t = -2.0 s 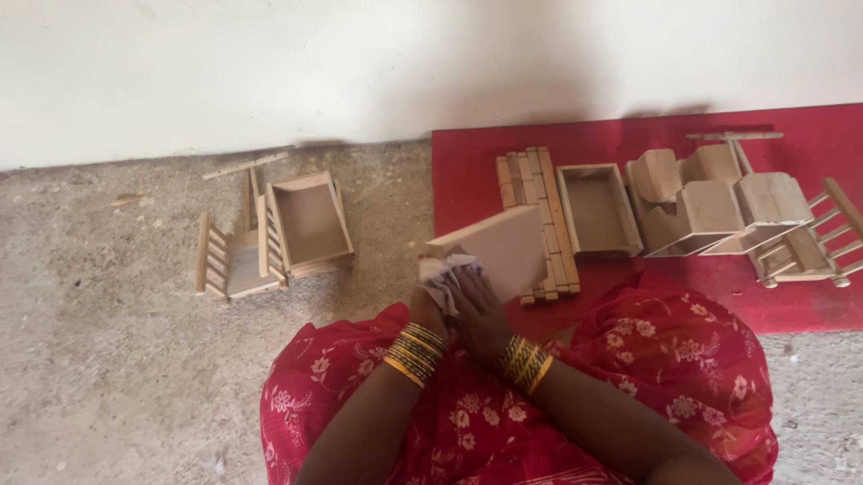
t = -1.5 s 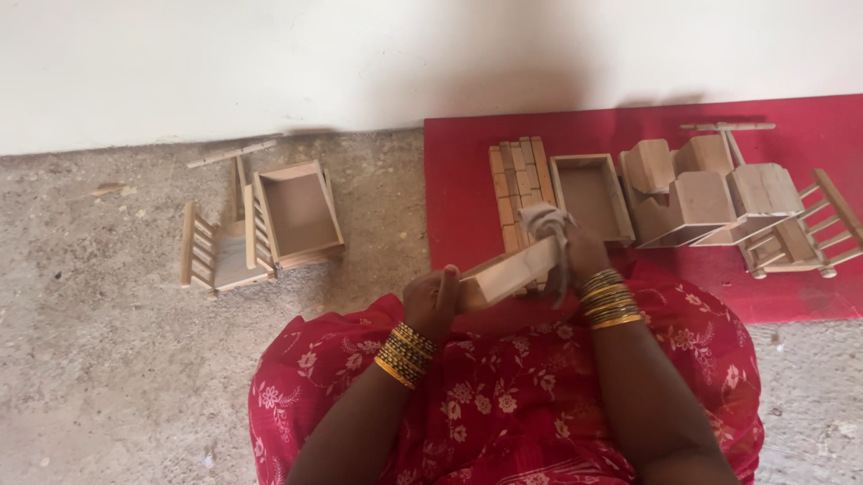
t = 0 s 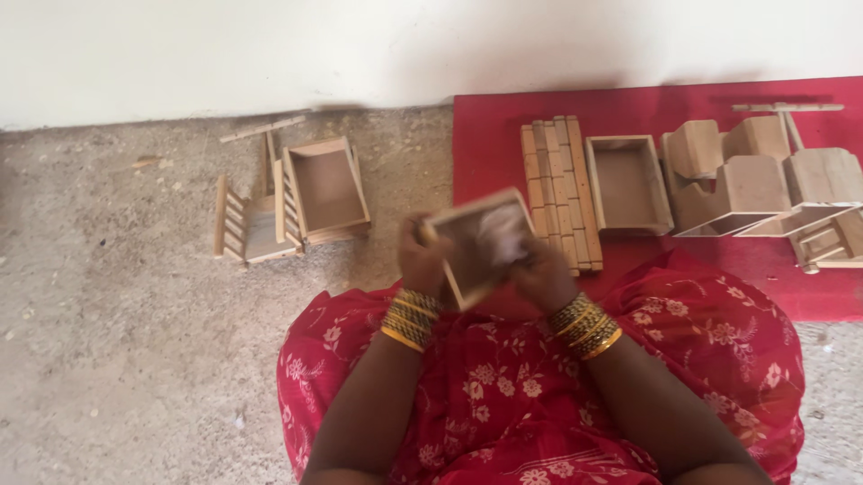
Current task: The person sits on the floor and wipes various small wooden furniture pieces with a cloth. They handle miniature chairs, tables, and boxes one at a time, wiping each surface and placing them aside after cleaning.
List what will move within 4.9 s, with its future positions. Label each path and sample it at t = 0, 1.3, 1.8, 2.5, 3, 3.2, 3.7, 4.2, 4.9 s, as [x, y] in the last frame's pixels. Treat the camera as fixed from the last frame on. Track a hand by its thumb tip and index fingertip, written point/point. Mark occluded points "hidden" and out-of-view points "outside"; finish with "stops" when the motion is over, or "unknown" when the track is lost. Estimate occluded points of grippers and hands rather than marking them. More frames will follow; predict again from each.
grey-white wiping cloth: [500, 236] [550, 227] [556, 242] [614, 192] [619, 200] [660, 192] [557, 260] [504, 246] [545, 216]
shallow wooden tray: [483, 247] [324, 177] stops
shallow wooden tray: [628, 185] [628, 185] [628, 185] [627, 181] [628, 180] [617, 179] [476, 229] [511, 241] [532, 258]
left hand: [441, 241]/[428, 216] [279, 206]/[263, 224] [316, 198]/[290, 219] [373, 199]/[349, 205] [403, 200]/[388, 202] [419, 201]/[411, 202] [416, 222]/[447, 212] [469, 226]/[500, 234] [509, 247]/[517, 272]
right hand: [507, 262]/[509, 254] [553, 241]/[554, 228] [570, 224]/[580, 223] [588, 208]/[612, 186] [604, 193]/[628, 187] [674, 190]/[647, 191] [561, 223]/[554, 242] [512, 245]/[506, 230] [537, 234]/[535, 208]

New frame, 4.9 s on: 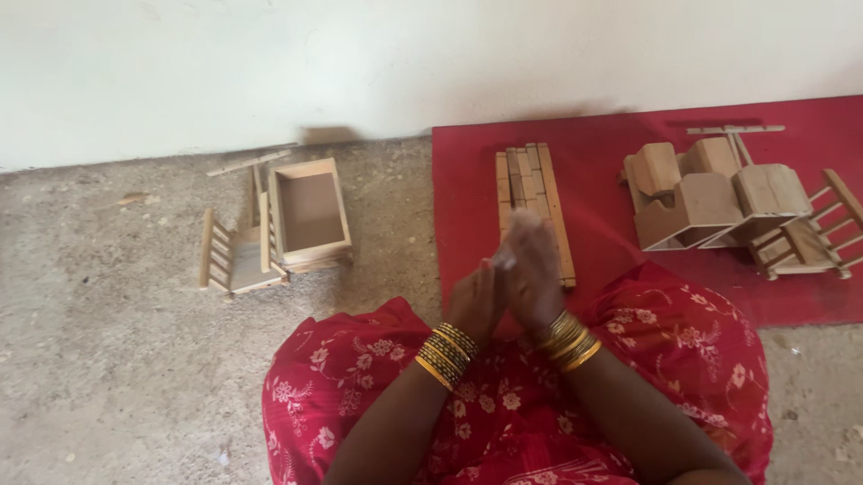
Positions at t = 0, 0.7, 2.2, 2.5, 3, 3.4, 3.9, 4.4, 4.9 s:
grey-white wiping cloth: [518, 236] [537, 248] [569, 263] [561, 269] [559, 270] [562, 270] [633, 250] [608, 250] [516, 262]
shallow wooden tray: [510, 276] [526, 295] [447, 241] [401, 223] [392, 232] [372, 209] stops
notched wooden stick: [504, 199] [504, 199] [504, 199] [504, 199] [504, 199] [504, 199] [504, 199] [482, 214] [540, 198]
left hand: [487, 267]/[498, 291] [467, 255]/[466, 250] [432, 237]/[411, 225] [397, 224]/[366, 196] [452, 255]/[465, 233] [416, 239]/[414, 229] [529, 295]/[530, 257] [464, 262]/[455, 257] [515, 276]/[515, 273]
right hand: [511, 253]/[508, 228] [543, 246]/[525, 247] [572, 246]/[573, 241] [566, 252]/[564, 245] [562, 257]/[563, 248] [567, 258]/[566, 249] [637, 239]/[650, 230] [600, 252]/[618, 236] [531, 261]/[499, 261]

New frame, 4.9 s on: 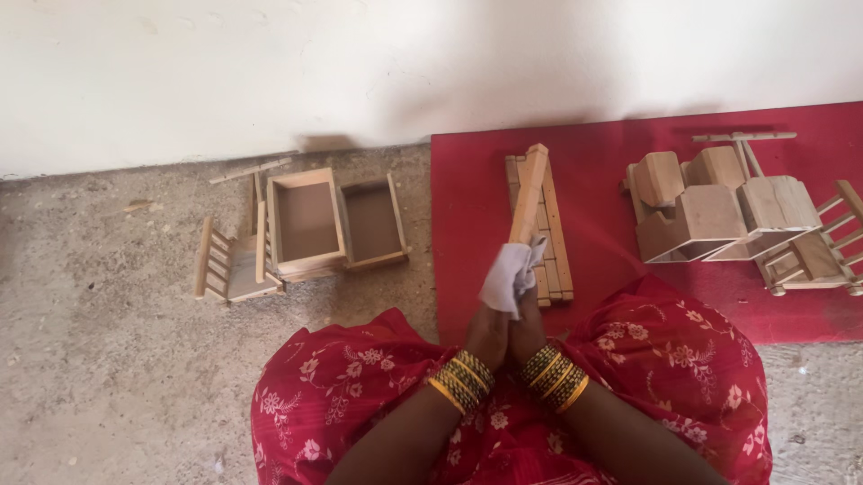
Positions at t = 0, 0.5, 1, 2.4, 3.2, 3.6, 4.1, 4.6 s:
grey-white wiping cloth: [511, 273] [586, 255] [655, 233] [616, 250] [499, 282] [482, 274] [509, 260] [494, 287]
notched wooden stick: [526, 216] [567, 255] [586, 286] [361, 212] [352, 224] stops
notched wooden stick: [514, 195] [514, 195] [514, 195] [514, 195] [514, 195] [505, 218] [504, 217] [478, 239]
left hand: [509, 289]/[510, 285] [531, 340]/[519, 328] [530, 345]/[524, 341] [388, 263]/[360, 243] [440, 266]/[431, 254] [454, 264]/[445, 258] [469, 261]/[477, 267] [482, 274]/[488, 286]
right hand: [525, 274]/[494, 272] [606, 245]/[576, 233] [639, 223]/[628, 221] [608, 236]/[612, 231] [523, 286]/[530, 267] [506, 264]/[500, 251] [498, 265]/[512, 246] [495, 282]/[493, 278]

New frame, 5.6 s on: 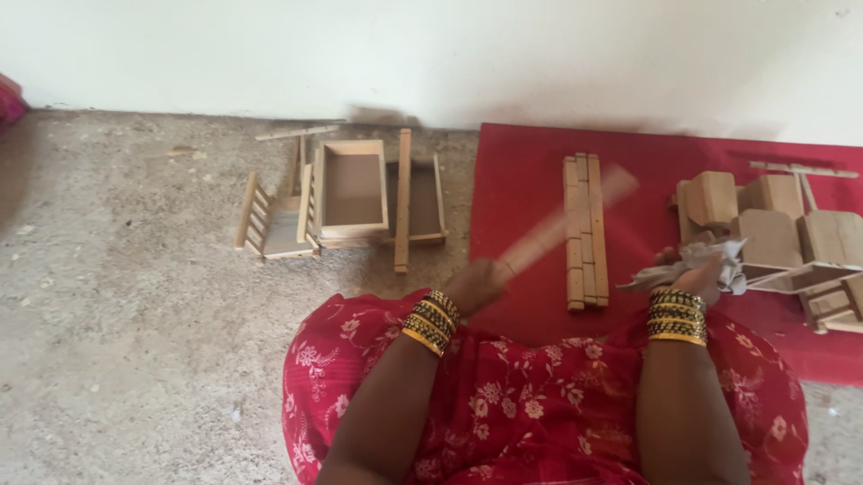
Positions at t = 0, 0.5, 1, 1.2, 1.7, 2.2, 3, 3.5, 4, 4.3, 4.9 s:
grey-white wiping cloth: [701, 265] [650, 258] [561, 260] [553, 259] [547, 267] [755, 271] [674, 254] [578, 260] [581, 257] [577, 261] [599, 269]
notched wooden stick: [556, 229] [419, 191] [414, 199] stops
notched wooden stick: [573, 236] [573, 236] [567, 218] [558, 221] [559, 228] [622, 280] [405, 187] [403, 198] stops
notched wooden stick: [587, 236] [587, 236] [587, 236] [587, 236] [587, 236] [587, 236] [587, 236] [587, 236] [587, 236] [586, 218] [590, 220]
left hand: [503, 288]/[491, 277] [422, 248]/[408, 232] [473, 253]/[454, 233] [517, 268]/[494, 266] [549, 308]/[546, 301] [540, 320]/[533, 304] [419, 238]/[396, 221] [481, 265]/[463, 243] [490, 270]/[474, 250] [493, 271]/[478, 253] [497, 272]/[484, 256]
right hand: [721, 244]/[698, 245] [635, 238]/[629, 248] [558, 285]/[578, 266] [535, 283]/[561, 274] [526, 264]/[529, 248] [741, 236]/[727, 245] [636, 269]/[659, 265] [569, 285]/[593, 277] [565, 278]/[591, 273] [566, 274]/[575, 271] [575, 279]/[609, 272]

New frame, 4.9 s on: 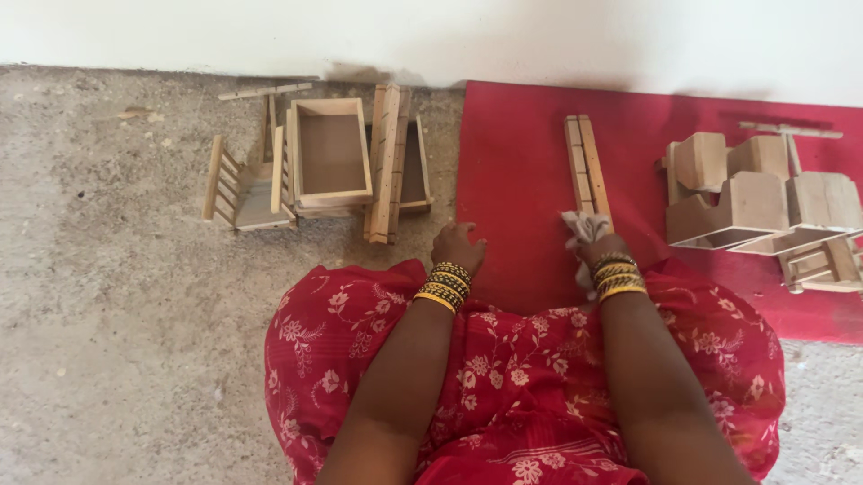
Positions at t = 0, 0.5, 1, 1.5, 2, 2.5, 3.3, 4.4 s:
grey-white wiping cloth: [587, 234] [523, 235] [530, 241] [568, 235] [523, 252] [554, 239] [636, 227] [624, 240]
notched wooden stick: [581, 185] [567, 185] [567, 185] [567, 185] [519, 203] [581, 217] [421, 153] [414, 170]
left hand: [485, 240]/[471, 223] [514, 255]/[497, 204] [515, 233]/[525, 232] [507, 228]/[508, 224] [507, 233]/[506, 259] [531, 295]/[522, 269] [426, 213]/[401, 176] [457, 251]/[448, 245]
right hand: [563, 245]/[596, 237] [531, 253]/[537, 218] [549, 230]/[545, 214] [557, 242]/[578, 218] [519, 234]/[519, 243] [545, 224]/[540, 227] [655, 203]/[653, 212] [641, 208]/[641, 209]

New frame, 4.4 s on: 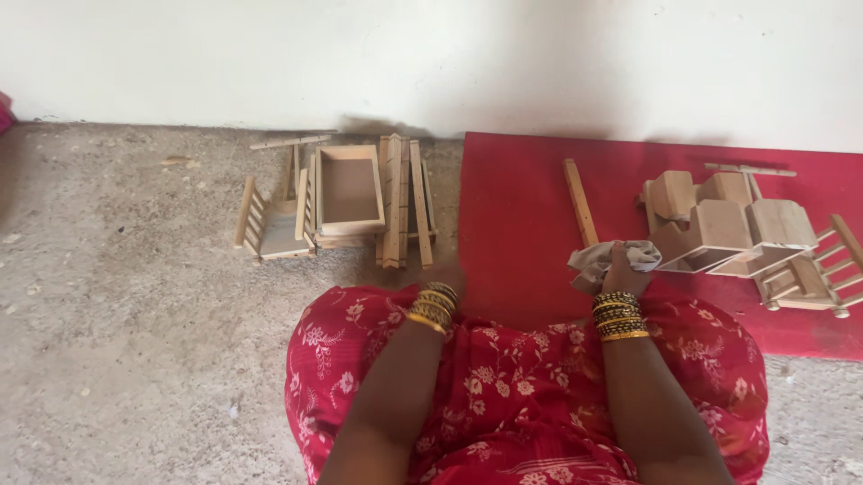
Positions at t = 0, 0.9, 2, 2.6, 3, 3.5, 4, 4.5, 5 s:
grey-white wiping cloth: [610, 261] [630, 256] [644, 250] [658, 246] [608, 256] [600, 264] [583, 263] [542, 272] [641, 232]
notched wooden stick: [584, 218] [584, 218] [584, 218] [584, 218] [587, 216] [586, 217] [579, 215] [525, 233] [601, 280]
left hand: [460, 277]/[452, 273] [528, 350]/[519, 349] [551, 379]/[545, 379] [545, 334]/[546, 335] [543, 296]/[536, 289] [542, 301]/[509, 314] [528, 287]/[513, 302] [510, 262]/[519, 270] [556, 328]/[557, 293]
right hand: [621, 232]/[622, 234] [650, 226]/[658, 225] [655, 230]/[656, 226] [666, 226]/[667, 219] [593, 237]/[610, 233] [584, 250]/[604, 247] [568, 257]/[588, 241] [537, 262]/[528, 275] [670, 230]/[643, 239]

